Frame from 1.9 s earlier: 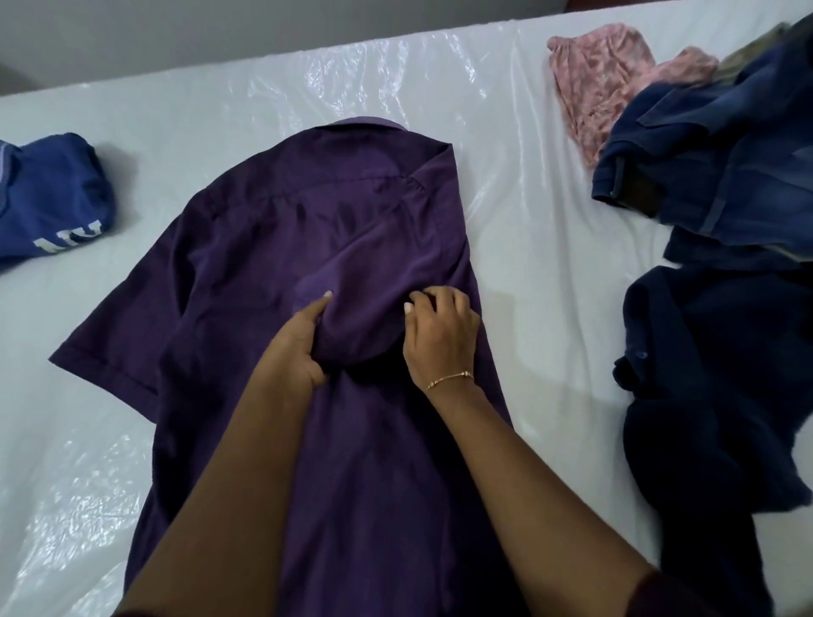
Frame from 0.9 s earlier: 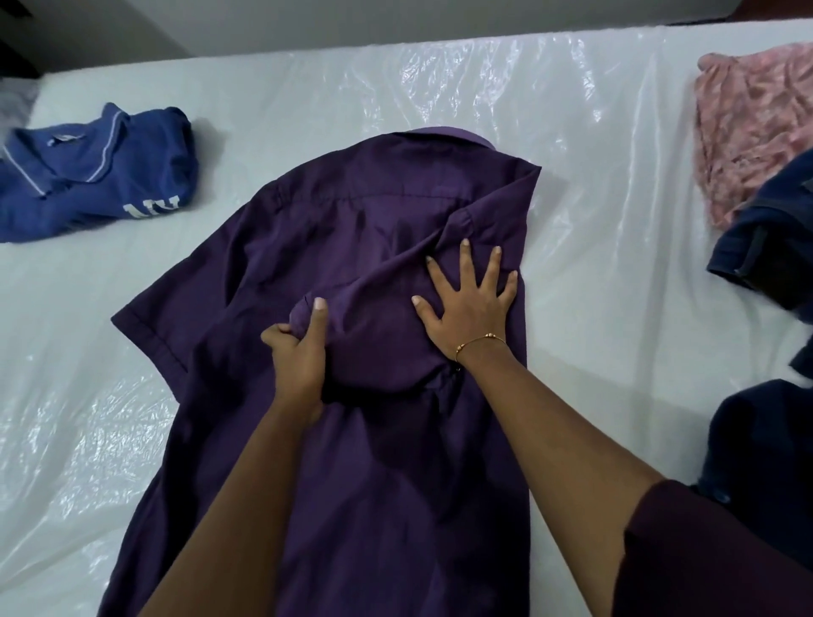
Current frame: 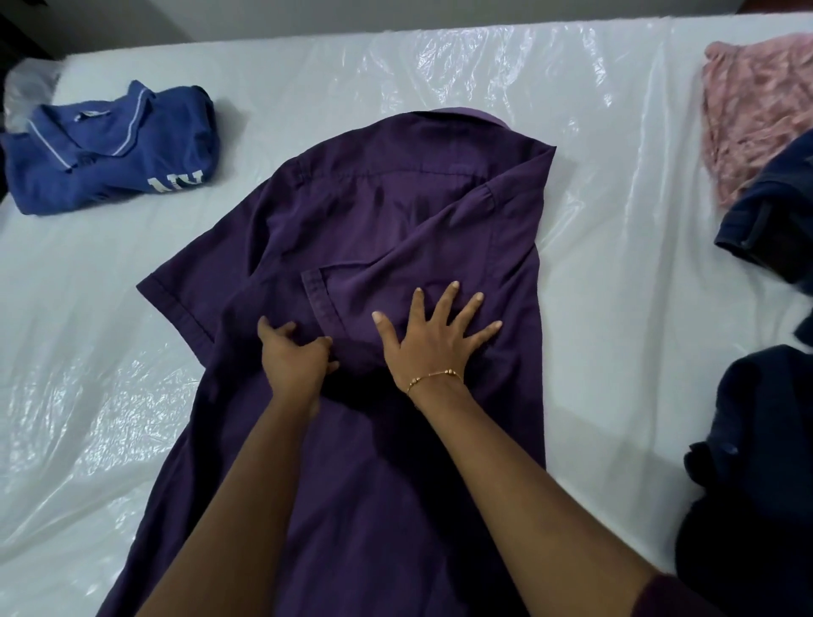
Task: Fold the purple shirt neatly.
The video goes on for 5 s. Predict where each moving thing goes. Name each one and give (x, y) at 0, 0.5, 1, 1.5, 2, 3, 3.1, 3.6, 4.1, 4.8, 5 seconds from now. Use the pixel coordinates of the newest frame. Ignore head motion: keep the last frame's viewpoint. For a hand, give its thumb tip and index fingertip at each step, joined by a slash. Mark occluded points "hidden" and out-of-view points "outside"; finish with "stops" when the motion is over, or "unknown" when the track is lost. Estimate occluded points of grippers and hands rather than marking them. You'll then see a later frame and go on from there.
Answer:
purple button-up shirt: (375, 363) (385, 357) (375, 350) (377, 346) (360, 361) (399, 379) (400, 384) (415, 399) (427, 416) (413, 431) (409, 452)
left hand: (318, 332)/(257, 312) (312, 272)/(313, 274) (227, 242)/(214, 230) (132, 191)/(126, 224) (410, 217)/(417, 187) (339, 343)/(367, 316) (329, 344)/(352, 317) (249, 399)/(246, 373) (279, 469)/(280, 430) (309, 610)/(294, 574) outside

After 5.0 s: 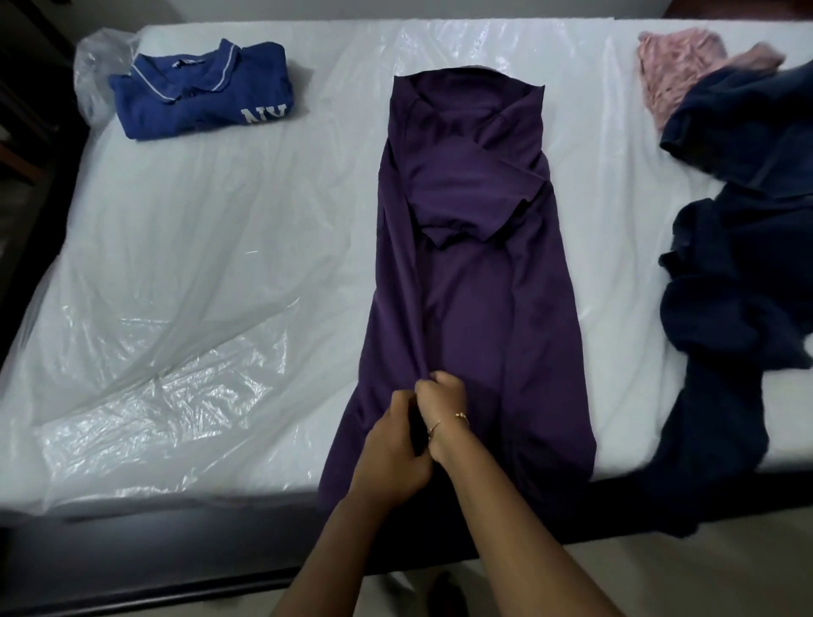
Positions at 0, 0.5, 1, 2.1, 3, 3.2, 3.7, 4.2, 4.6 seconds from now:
purple button-up shirt: (467, 295) (465, 291) (470, 293) (468, 287) (457, 249) (454, 247) (454, 250) (465, 259) (468, 259)
left hand: (424, 443)/(412, 413) (327, 412)/(328, 433) (397, 477)/(396, 478) (413, 499)/(389, 487) (376, 284)/(387, 282) (376, 296)/(371, 302) (368, 273)/(378, 271) (401, 245)/(380, 244) (390, 233)/(384, 245)
right hand: (410, 404)/(404, 396) (414, 407)/(413, 388) (438, 419)/(435, 405) (509, 453)/(558, 457) (536, 295)/(527, 301) (531, 308)/(549, 294) (546, 313)/(556, 301) (406, 271)/(400, 264) (436, 240)/(431, 225)

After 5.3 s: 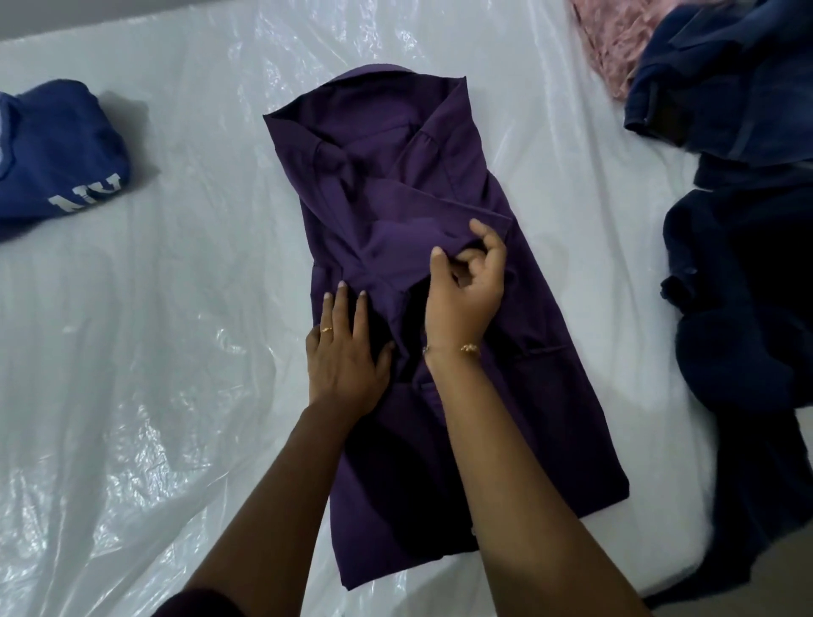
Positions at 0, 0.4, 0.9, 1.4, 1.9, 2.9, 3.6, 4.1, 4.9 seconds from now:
purple button-up shirt: (419, 324) (420, 325) (434, 326) (427, 332) (430, 313) (413, 291) (402, 283) (420, 314) (415, 315)
left hand: (376, 342)/(346, 299) (380, 320)/(347, 310) (406, 337)/(361, 298) (320, 302)/(310, 282) (290, 240)/(291, 250) (271, 202)/(261, 215) (353, 261)/(320, 237) (385, 363)/(358, 351) (338, 417)/(337, 397)
right hand: (427, 261)/(453, 239) (457, 265)/(485, 270) (480, 333)/(487, 308) (376, 272)/(375, 241) (323, 245)/(324, 216) (263, 170)/(262, 138) unknown

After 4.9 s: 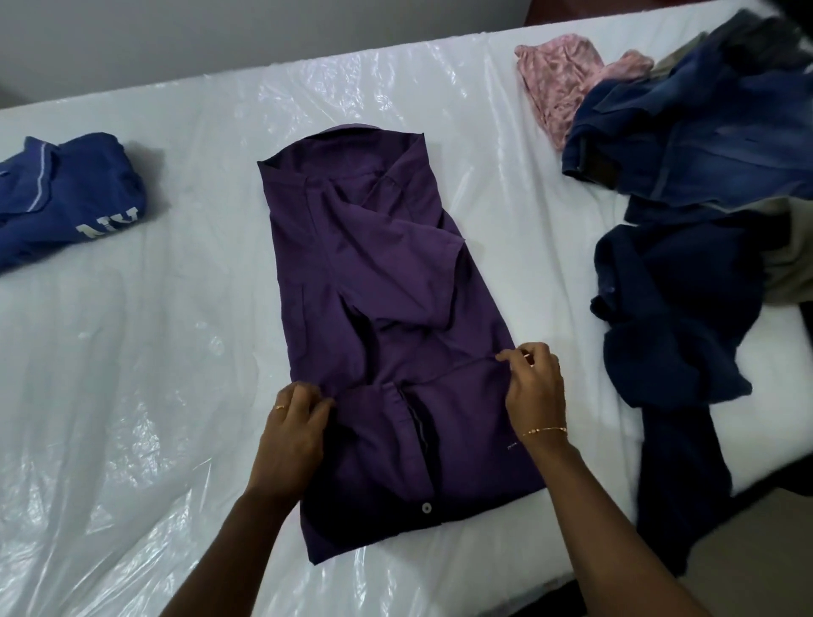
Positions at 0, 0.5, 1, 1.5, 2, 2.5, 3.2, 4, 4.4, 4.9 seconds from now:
purple button-up shirt: (387, 331) (390, 334) (382, 307) (369, 267) (376, 266) (375, 261) (384, 274) (367, 234) (369, 251) (317, 270)
left hand: (314, 417)/(314, 401) (312, 466)/(327, 409) (306, 429)/(318, 394) (286, 355)/(290, 381) (251, 365)/(274, 326) (274, 343)/(276, 307) (276, 323)/(285, 342) (243, 227)/(257, 231) (274, 224)/(268, 263) (245, 247)/(256, 256)
right hand: (507, 380)/(493, 359) (523, 380)/(492, 356) (504, 354)/(481, 365) (484, 310)/(494, 343) (496, 297)/(464, 267) (473, 289)/(442, 267) (473, 278)/(491, 311) (454, 180)/(455, 182) (437, 219)/(445, 201) (298, 273)/(311, 256)

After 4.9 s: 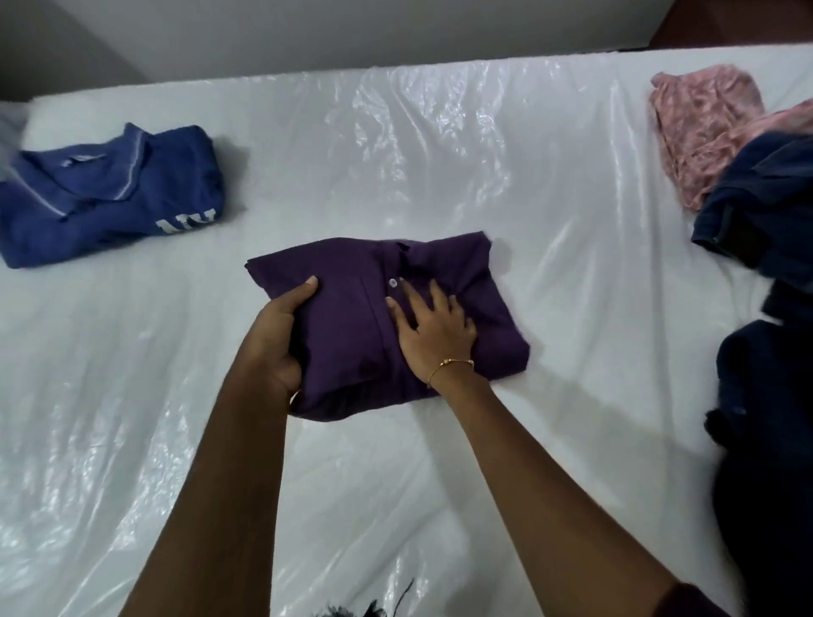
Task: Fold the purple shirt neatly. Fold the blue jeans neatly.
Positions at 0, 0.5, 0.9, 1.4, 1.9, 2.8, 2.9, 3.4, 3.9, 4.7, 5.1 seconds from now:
purple button-up shirt: (387, 324) (205, 428) (273, 422) (269, 418) (140, 342) (137, 295) stops
blue denim jeans: (762, 210) (762, 210) (762, 210) (762, 210) (762, 210) (762, 210) (762, 210) (762, 210) (762, 210) (762, 210) (783, 238)
left hand: (314, 281)/(324, 288) (331, 336)/(313, 329) (173, 450)/(157, 444) (120, 416)/(136, 439) outside/(15, 348) (53, 381)/(23, 357) (72, 390)/(43, 359) (240, 492)/(165, 380) unknown

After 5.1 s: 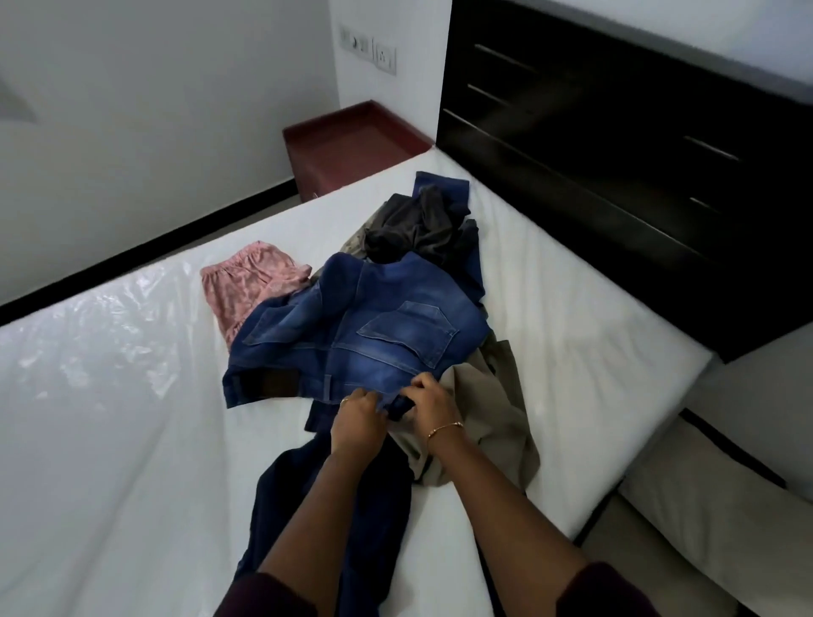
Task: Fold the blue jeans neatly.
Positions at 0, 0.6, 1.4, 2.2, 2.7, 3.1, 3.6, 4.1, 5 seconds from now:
blue denim jeans: (362, 331) (364, 320) (285, 369) (168, 349) (219, 328) (258, 312) (170, 478) (217, 489) (222, 486)
left hand: (366, 417)/(366, 403) (364, 355)/(356, 353) (45, 495)/(53, 487) outside unknown
right hand: (400, 406)/(392, 397) (378, 343)/(373, 336) outside unknown

